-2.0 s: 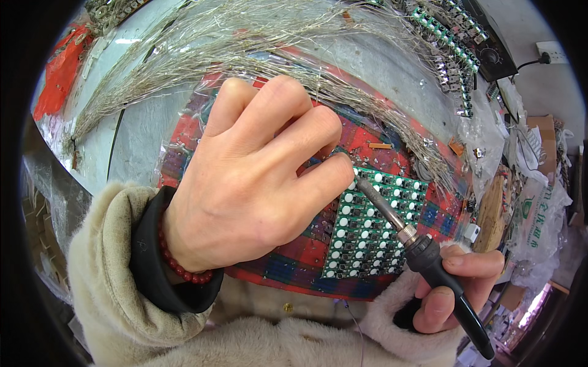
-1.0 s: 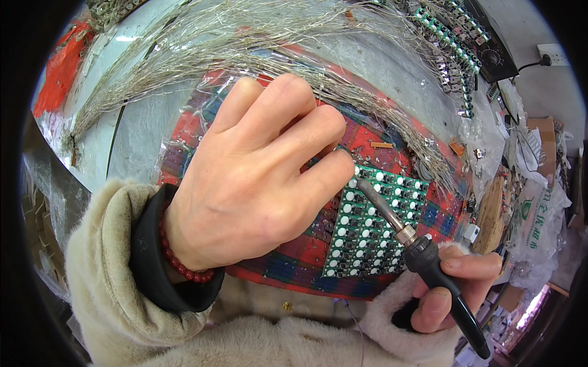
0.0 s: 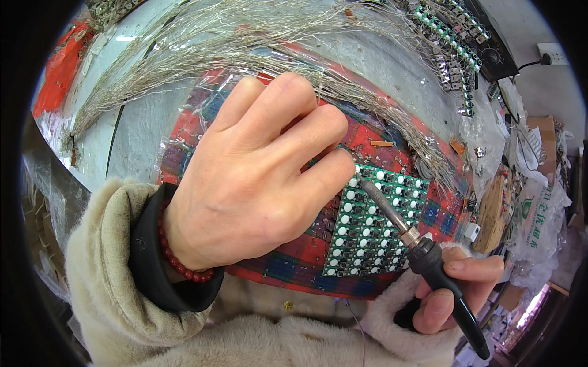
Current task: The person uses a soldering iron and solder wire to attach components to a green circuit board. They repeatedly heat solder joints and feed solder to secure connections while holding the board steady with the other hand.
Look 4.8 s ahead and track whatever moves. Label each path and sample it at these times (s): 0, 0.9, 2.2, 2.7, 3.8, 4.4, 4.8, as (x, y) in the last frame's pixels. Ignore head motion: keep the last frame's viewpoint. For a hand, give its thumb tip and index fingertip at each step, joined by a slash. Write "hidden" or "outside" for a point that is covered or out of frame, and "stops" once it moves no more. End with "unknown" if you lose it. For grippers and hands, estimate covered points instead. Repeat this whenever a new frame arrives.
black-handled soldering iron: (425, 257) (425, 256) (419, 149) (415, 146) (412, 146) stops
left hand: (311, 186)/(331, 160) (313, 191)/(335, 160) (316, 190)/(340, 159) (320, 189)/(341, 155) (321, 190)/(340, 154) (316, 172)/(337, 148) (315, 172)/(332, 151)
right hand: (440, 301)/(459, 262) (440, 301)/(460, 260) (372, 175)/(397, 119) (368, 172)/(391, 116) (368, 173)/(393, 112) (365, 172)/(387, 115) (365, 174)/(387, 115)

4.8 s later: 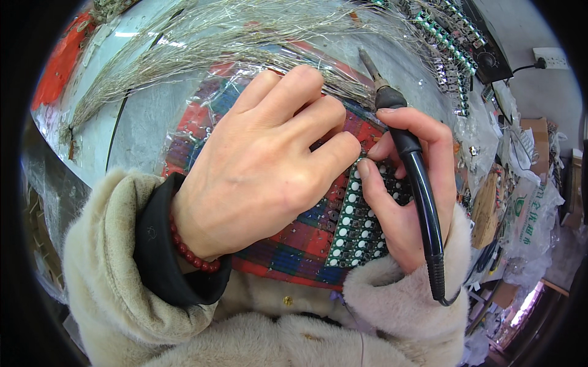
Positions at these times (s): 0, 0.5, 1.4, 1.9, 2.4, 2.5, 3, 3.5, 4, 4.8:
black-handled soldering iron: (407, 142) (426, 150) (441, 239) (433, 239) stops
left hand: (318, 167)/(337, 146) (320, 171)/(339, 148) (328, 175)/(344, 146) unknown
right hand: (366, 170)/(388, 113) (392, 171)/(408, 118) (480, 280)/(474, 244) (470, 283)/(470, 243) (462, 286)/(467, 245) (460, 284)/(466, 244) (469, 282)/(469, 243) (459, 285)/(467, 244) (464, 286)/(465, 246) (463, 282)/(463, 245)

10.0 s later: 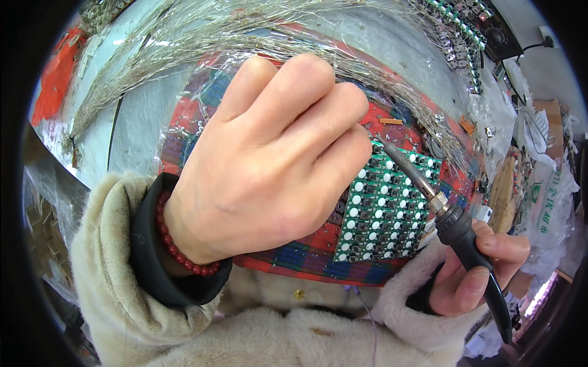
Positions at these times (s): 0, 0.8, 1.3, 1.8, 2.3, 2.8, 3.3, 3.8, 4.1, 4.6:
black-handled soldering iron: (455, 227) (481, 215) (416, 144) (414, 139) (425, 136) (459, 162) (461, 241) (444, 248) (441, 249) (435, 246)
left hand: (322, 176)/(346, 131) (309, 155)/(337, 141) unknown
right hand: (477, 283)/(486, 239) (465, 272)/(477, 243) (373, 187)/(388, 147) (369, 181)/(392, 149) (373, 174)/(403, 146) (415, 222)/(437, 190) (489, 301)/(490, 250) (474, 301)/(487, 262) (468, 302)/(485, 265) (452, 299)/(481, 265)

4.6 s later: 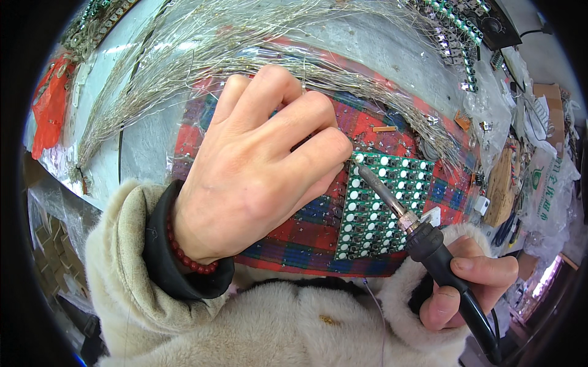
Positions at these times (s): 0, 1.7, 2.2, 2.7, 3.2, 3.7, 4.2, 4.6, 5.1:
black-handled soldering iron: (426, 245) (427, 244) (459, 242) (496, 235) (438, 244) (427, 250) (479, 234) (453, 242) (446, 239)
thin strand of solder wire: (351, 161) (352, 161) (268, 159) (164, 161) (213, 173) (272, 187) (331, 200) (346, 164) (352, 161)
left hand: (314, 166)/(332, 155) (314, 167)/(329, 153) (306, 152)/(339, 138) (182, 123)/(212, 93) (331, 279)/(358, 247) (353, 285)/(371, 262) (285, 204)/(321, 174) (305, 172)/(323, 155) (311, 174)/(328, 151)
right hand: (437, 296)/(471, 262) (407, 312)/(461, 266) (480, 291)/(492, 248) (508, 283)/(507, 239) (363, 310)/(411, 302) (355, 301)/(395, 303) (485, 291)/(492, 243) (479, 289)/(485, 243) (474, 289)/(488, 243)

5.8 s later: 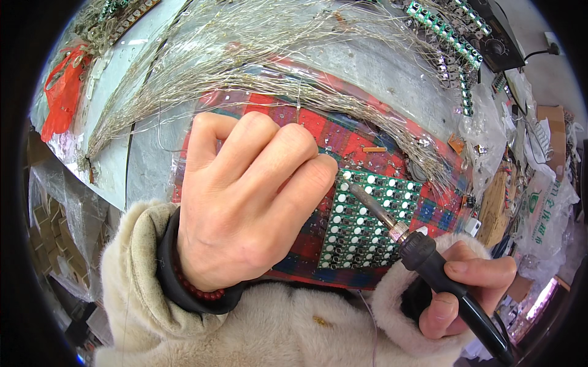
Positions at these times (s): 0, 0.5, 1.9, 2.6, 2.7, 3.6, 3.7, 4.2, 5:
black-handled soldering iron: (420, 253) (417, 251) (423, 251) (425, 250) (424, 250) (422, 250) (422, 250) (418, 247) (440, 254)
right hand: (435, 287)/(465, 268) (434, 267)/(460, 267) (441, 272)/(469, 265) (459, 292)/(468, 264) (458, 292)/(470, 264) (454, 290)/(467, 264) (453, 296)/(469, 263) (431, 269)/(464, 266) (474, 298)/(480, 259)

